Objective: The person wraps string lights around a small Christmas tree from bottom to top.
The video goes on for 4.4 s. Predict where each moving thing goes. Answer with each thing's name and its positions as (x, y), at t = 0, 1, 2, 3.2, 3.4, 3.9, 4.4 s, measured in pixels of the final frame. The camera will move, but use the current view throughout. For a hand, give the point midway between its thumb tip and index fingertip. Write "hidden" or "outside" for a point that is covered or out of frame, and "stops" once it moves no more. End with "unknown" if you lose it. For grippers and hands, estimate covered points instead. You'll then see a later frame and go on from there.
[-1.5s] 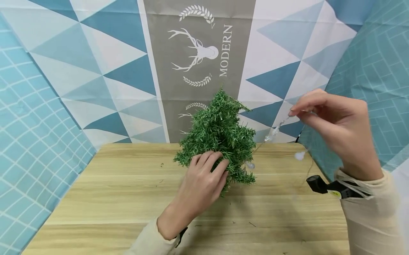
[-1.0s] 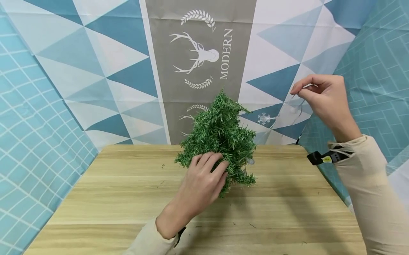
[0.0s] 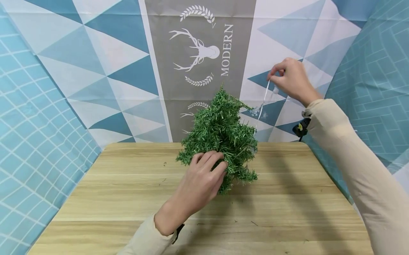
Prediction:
string lights with white ball and snowflake bulbs: (263, 105) (249, 105) (219, 85) (209, 91) (208, 91) (190, 111) (178, 126)
left hand: (222, 171) (221, 171) (182, 116) (204, 89) (199, 90) (182, 107) (171, 125)
right hand: (267, 76) (241, 83) (220, 82) (216, 91) (228, 94) (227, 104) (230, 98)

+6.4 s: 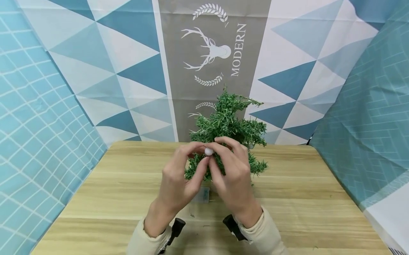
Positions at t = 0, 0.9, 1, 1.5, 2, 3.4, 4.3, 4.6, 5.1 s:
string lights with white ball and snowflake bulbs: (208, 152) (230, 144) (227, 143) (240, 120) (236, 113) (242, 125) (248, 105) (245, 107) (244, 113)
small green Christmas tree: (228, 138) (225, 146) (224, 145) (227, 148) (225, 149) (231, 151) (232, 151) (235, 151) (231, 154)
left hand: (200, 152) (209, 161) (209, 162) (211, 149) (236, 96) (229, 110) (241, 96) (241, 98) (237, 100)
right hand: (205, 152) (234, 138) (231, 138) (234, 116) (230, 111) (249, 102) (249, 96) (243, 98) (247, 104)

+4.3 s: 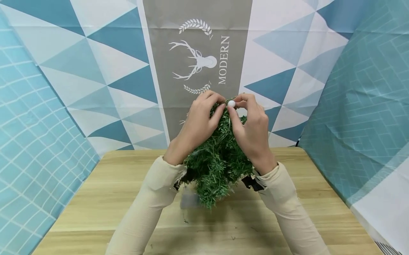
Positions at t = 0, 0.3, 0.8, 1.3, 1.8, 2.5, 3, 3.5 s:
string lights with white ball and snowflake bulbs: (230, 110) (228, 113) (227, 118) (227, 125) (233, 114) (219, 105) (215, 117) (222, 124)
left hand: (223, 103) (223, 105) (220, 107) (218, 116) (221, 107) (206, 98) (203, 105) (188, 132)
right hand: (230, 103) (226, 104) (229, 110) (232, 113) (229, 106) (214, 97) (212, 107) (239, 119)

